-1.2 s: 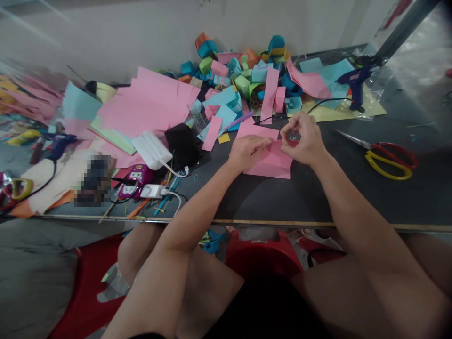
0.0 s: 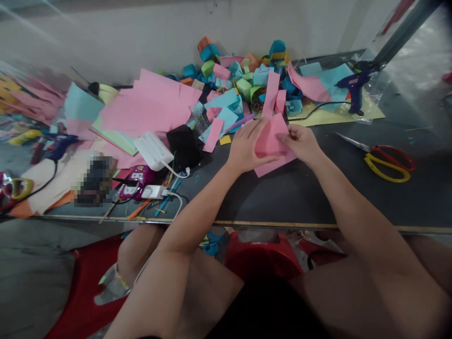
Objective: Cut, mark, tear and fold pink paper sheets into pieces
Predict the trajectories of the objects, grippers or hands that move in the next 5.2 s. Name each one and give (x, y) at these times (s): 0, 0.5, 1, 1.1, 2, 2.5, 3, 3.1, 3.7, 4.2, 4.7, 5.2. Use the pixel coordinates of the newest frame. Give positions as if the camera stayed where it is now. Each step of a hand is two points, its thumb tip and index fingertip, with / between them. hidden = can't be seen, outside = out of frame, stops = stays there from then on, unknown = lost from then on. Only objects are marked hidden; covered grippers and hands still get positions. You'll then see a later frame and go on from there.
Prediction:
creased pink paper sheet: (272, 137) (275, 144) (277, 149) (277, 149) (268, 165) (267, 166) (268, 166) (268, 166) (271, 163) (278, 164) stops
left hand: (277, 155)/(266, 119) (258, 127)/(255, 135) (265, 138)/(264, 134) (264, 139)/(261, 126) (275, 138)/(268, 138) (277, 137)/(269, 139) (274, 138)/(268, 138) (273, 138)/(269, 139) (271, 134)/(264, 141) (261, 138)/(250, 148) (259, 138)/(244, 147) (259, 137)/(242, 147)
right hand: (274, 134)/(280, 139) (285, 129)/(290, 127) (282, 129)/(280, 132) (281, 131)/(283, 137) (272, 136)/(271, 141) (273, 136)/(271, 142) (270, 136)/(270, 139) (270, 136)/(270, 139) (277, 133)/(286, 144) (279, 141)/(292, 148) (281, 139)/(289, 146) (282, 139)/(289, 145)

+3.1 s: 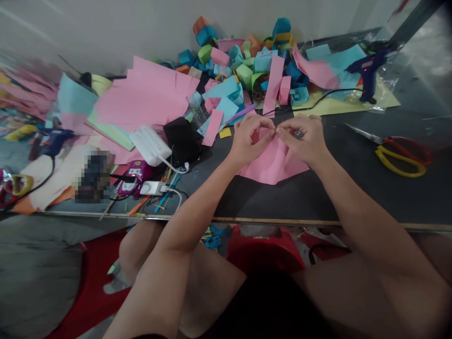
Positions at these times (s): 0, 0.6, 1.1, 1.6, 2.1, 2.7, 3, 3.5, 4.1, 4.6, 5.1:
creased pink paper sheet: (270, 160) (274, 157) (281, 158) (281, 157) (280, 158) (280, 158) (280, 158) (283, 162) (281, 164) (277, 162) (277, 150)
left hand: (276, 130)/(271, 131) (274, 125)/(266, 134) (263, 130)/(251, 141) (261, 130)/(245, 141) (261, 129)/(243, 140) (261, 133)/(249, 142) (263, 131)/(245, 142) (264, 134)/(252, 143) (272, 139)/(267, 139) (272, 133)/(267, 139) (251, 126)/(248, 131)
right hand: (273, 128)/(272, 131) (281, 124)/(290, 137) (282, 133)/(296, 141) (284, 131)/(293, 138) (286, 131)/(293, 138) (284, 134)/(297, 142) (284, 132)/(293, 139) (281, 136)/(284, 139) (271, 135)/(272, 141) (271, 133)/(271, 139) (291, 127)/(299, 132)

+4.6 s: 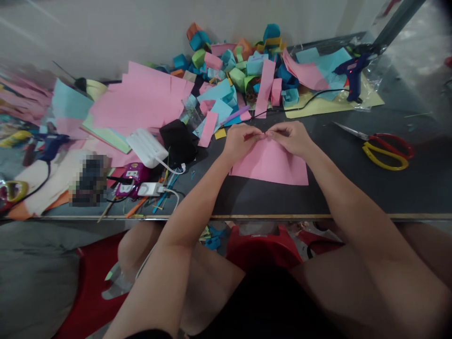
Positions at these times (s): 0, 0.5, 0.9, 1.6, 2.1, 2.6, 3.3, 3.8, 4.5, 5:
creased pink paper sheet: (270, 161) (271, 150) (274, 141) (270, 120) (272, 120) (273, 119) (291, 111) (278, 119) (277, 116) (260, 135)
flat pink paper sheet: (233, 166) (233, 166) (233, 166) (233, 166) (233, 166) (233, 166) (233, 166) (251, 144) (244, 155) (244, 155)
small pink paper piece: hidden hidden hidden hidden hidden hidden (213, 118) (198, 122) stops
left hand: (265, 133)/(261, 139) (245, 127)/(242, 132) (240, 122)/(237, 130) (246, 129)/(244, 127) (246, 129)/(240, 132) (241, 115)/(230, 133) (205, 112)/(204, 112) (253, 132)/(253, 124) (256, 127)/(254, 121) (242, 113)/(242, 113)
right hand: (264, 133)/(264, 139) (283, 127)/(291, 131) (288, 121)/(293, 125) (286, 118)/(288, 120) (288, 116)/(292, 120) (300, 102)/(305, 122) (307, 100)/(314, 120) (292, 105)/(302, 126) (292, 106)/(292, 122) (278, 125)/(277, 135)

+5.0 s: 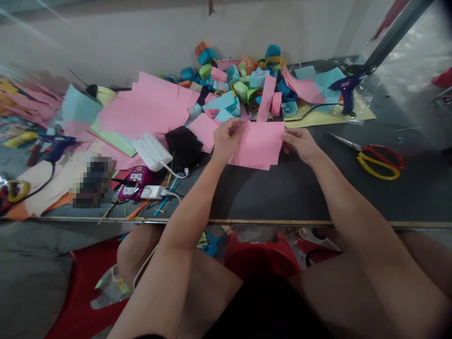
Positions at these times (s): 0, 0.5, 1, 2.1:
creased pink paper sheet: (261, 143) (257, 136) (248, 110) (235, 107)
right hand: (278, 134)/(277, 143) (274, 130)/(280, 143) (269, 128)/(269, 137) (342, 138)/(353, 139)

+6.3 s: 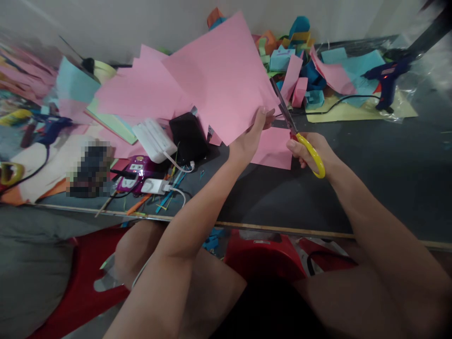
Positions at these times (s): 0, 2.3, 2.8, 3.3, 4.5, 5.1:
creased pink paper sheet: (222, 78) hidden hidden hidden (242, 94) (237, 94)
right hand: (273, 143)/(294, 151) (275, 144)/(295, 152) (275, 143)/(295, 151) (275, 143)/(295, 151) (285, 141)/(295, 143) (279, 141)/(296, 136)

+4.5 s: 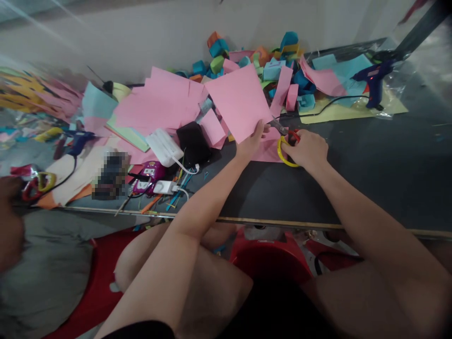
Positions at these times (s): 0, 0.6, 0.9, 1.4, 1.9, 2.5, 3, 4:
creased pink paper sheet: (239, 102) (235, 101) (235, 110) (226, 103) (228, 102) (225, 101) (223, 101) (231, 106)
scissors with red and yellow handles: (287, 139) (291, 130) (291, 133) (285, 132) (285, 132) (285, 132) (285, 132) (306, 120)
left hand: (262, 117)/(269, 125) (254, 116)/(268, 121) (254, 114)/(270, 117) (250, 115)/(262, 107) (252, 115)/(259, 108) (253, 115)/(264, 108) (251, 113)/(260, 108) (254, 114)/(265, 114)
right hand: (282, 142)/(292, 142) (275, 141)/(292, 136) (277, 140)/(291, 134) (270, 143)/(289, 136) (270, 143)/(288, 139) (269, 143)/(288, 141) (270, 143)/(289, 138) (294, 126)/(308, 131)

